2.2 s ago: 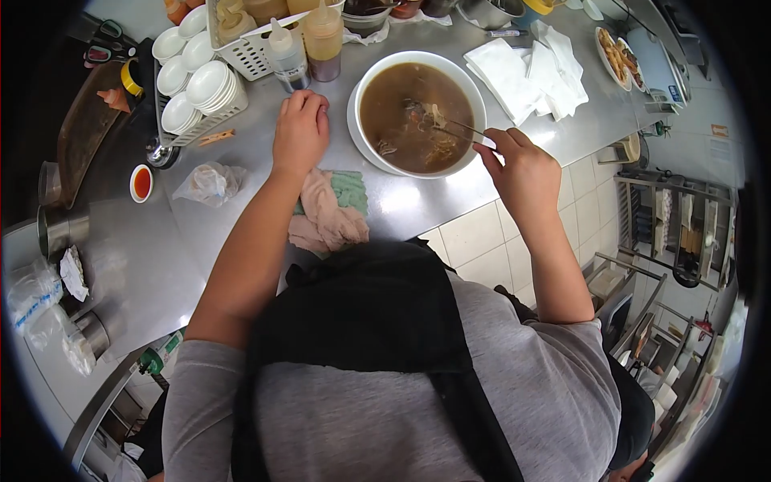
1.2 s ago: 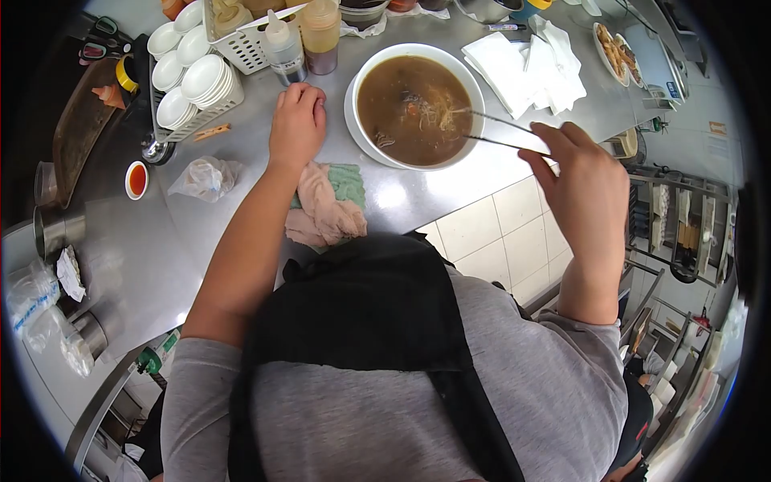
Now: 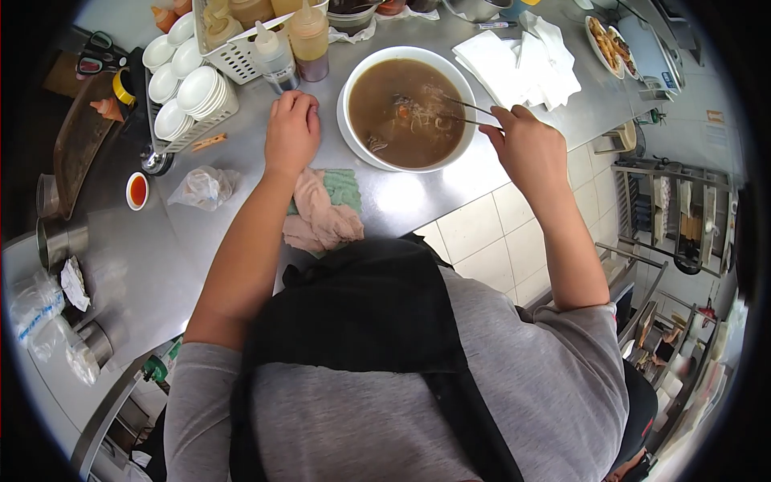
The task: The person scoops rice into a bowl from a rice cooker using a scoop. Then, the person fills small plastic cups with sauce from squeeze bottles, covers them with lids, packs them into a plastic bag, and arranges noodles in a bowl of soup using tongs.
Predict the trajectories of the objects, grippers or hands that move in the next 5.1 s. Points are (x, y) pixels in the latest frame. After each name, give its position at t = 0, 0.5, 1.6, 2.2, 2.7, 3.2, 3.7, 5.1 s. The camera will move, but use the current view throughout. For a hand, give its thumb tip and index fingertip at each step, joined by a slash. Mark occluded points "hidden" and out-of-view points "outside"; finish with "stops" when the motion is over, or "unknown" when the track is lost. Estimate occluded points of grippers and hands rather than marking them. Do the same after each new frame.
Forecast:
metal tongs: (475, 116) (481, 95) (479, 120) (469, 121) (525, 108) (578, 68) (600, 73) (537, 106)
long noodle strand: hidden hidden hidden hidden (461, 107) (484, 67) (493, 69) (473, 110)
left hand: (313, 110)/(314, 105) (312, 110)/(315, 105) (312, 110)/(315, 104) (313, 110)/(315, 104) (312, 110)/(315, 104) (313, 110)/(315, 106) (299, 133)/(300, 132) (277, 212)/(281, 208)
right hand: (488, 127)/(501, 117) (498, 101)/(522, 120) (503, 129)/(507, 120) (497, 128)/(496, 123) (553, 124)/(561, 114) (607, 109)/(607, 102) (627, 115)/(605, 114) (564, 126)/(567, 123)

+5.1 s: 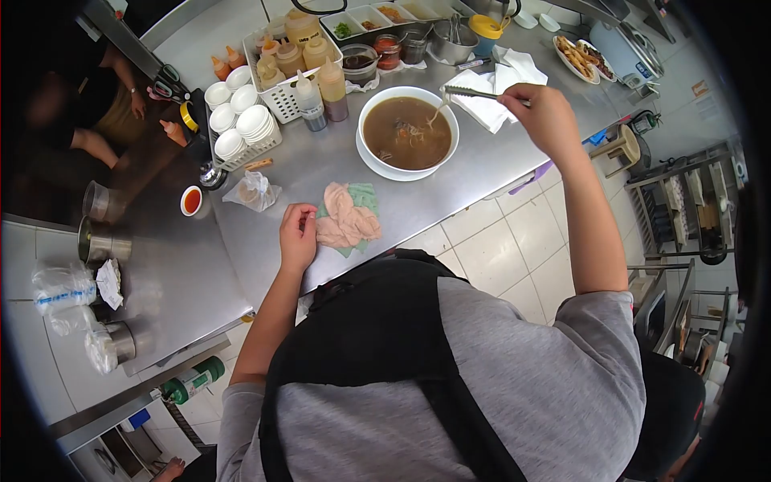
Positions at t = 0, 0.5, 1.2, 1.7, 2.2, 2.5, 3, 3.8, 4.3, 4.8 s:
metal tongs: (479, 94) (509, 38) (462, 83) (476, 21) outside (606, 220) (531, 176) (415, 134) (430, 134) (463, 114)
long noodle strand: (438, 108) (447, 80) (417, 91) hidden hidden hidden hidden hidden hidden (418, 105)
left hand: (311, 214)/(314, 210) (310, 214)/(313, 211) (311, 216)/(313, 212) (314, 231)/(314, 219) (309, 243)/(309, 228) (307, 232)/(310, 219) (312, 246)/(314, 236) (310, 243)/(311, 229) stops
right hand: (500, 100)/(507, 100) (535, 59)/(532, 62) (484, 97)/(476, 110) (499, 33)/(480, 45) (518, 35)/(486, 45) (612, 269)/(570, 239) (535, 227)/(508, 219) (427, 144)/(440, 153) (451, 139)/(458, 144) (485, 126)/(492, 126)

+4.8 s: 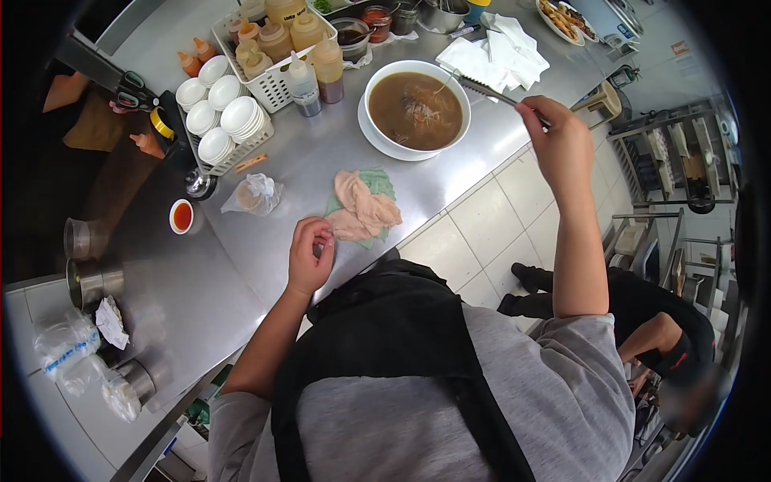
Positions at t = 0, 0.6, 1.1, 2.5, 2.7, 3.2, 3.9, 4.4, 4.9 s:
metal tongs: (494, 94) (505, 99) (628, 427) (363, 466) (401, 408) (469, 220) (449, 112) (471, 81) (475, 76)
long noodle strand: (445, 84) (433, 99) (662, 374) hidden hidden hidden hidden hidden hidden
left hand: (329, 240)/(328, 227) (330, 246)/(333, 233) (334, 247)/(340, 236) (326, 249)/(318, 231) (321, 260)/(320, 241) (293, 248)/(295, 235) (287, 237)/(283, 223) stops
right hand: (519, 108)/(524, 107) (531, 131)/(536, 135) (601, 452)/(600, 455) (362, 471)/(356, 472) (398, 418)/(396, 421) (475, 245)/(486, 239) (468, 112)/(469, 107) (488, 82)/(489, 73) (497, 78)/(492, 65)

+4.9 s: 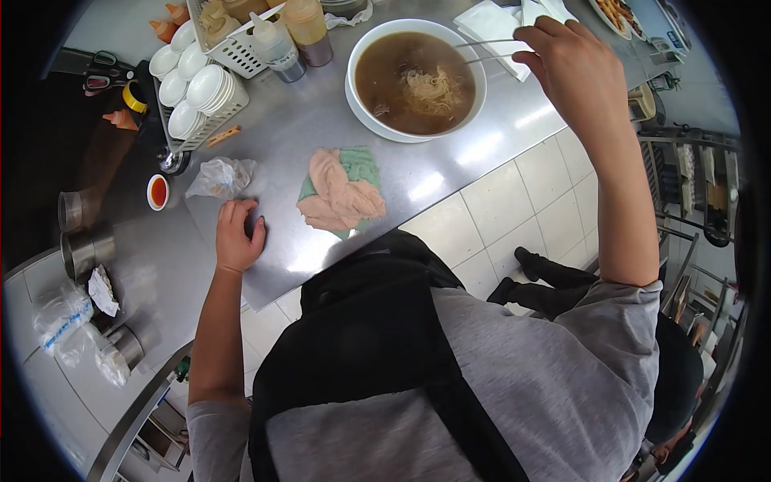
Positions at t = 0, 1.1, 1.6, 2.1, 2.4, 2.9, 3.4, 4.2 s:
metal tongs: (496, 49) (455, 77) (471, 71) (450, 72) (465, 70) (475, 74) (459, 88) (470, 86)
clump of thin noodles: (431, 90) (425, 89) (428, 91) (424, 90) (422, 91) (425, 95) (408, 97) (406, 96)
left hand: (258, 221)/(254, 206) (258, 220)/(253, 207) (257, 220)/(253, 207) (257, 220)/(253, 207) (258, 220)/(253, 208) (258, 221)/(253, 212) (257, 221)/(252, 213) (264, 234)/(260, 225)
right hand: (527, 57)/(521, 38) (485, 77)/(493, 75) (501, 71)/(507, 66) (474, 69)/(485, 69) (490, 70)/(498, 69) (501, 78)/(508, 79) (498, 94)/(493, 100) (484, 102)/(488, 115)

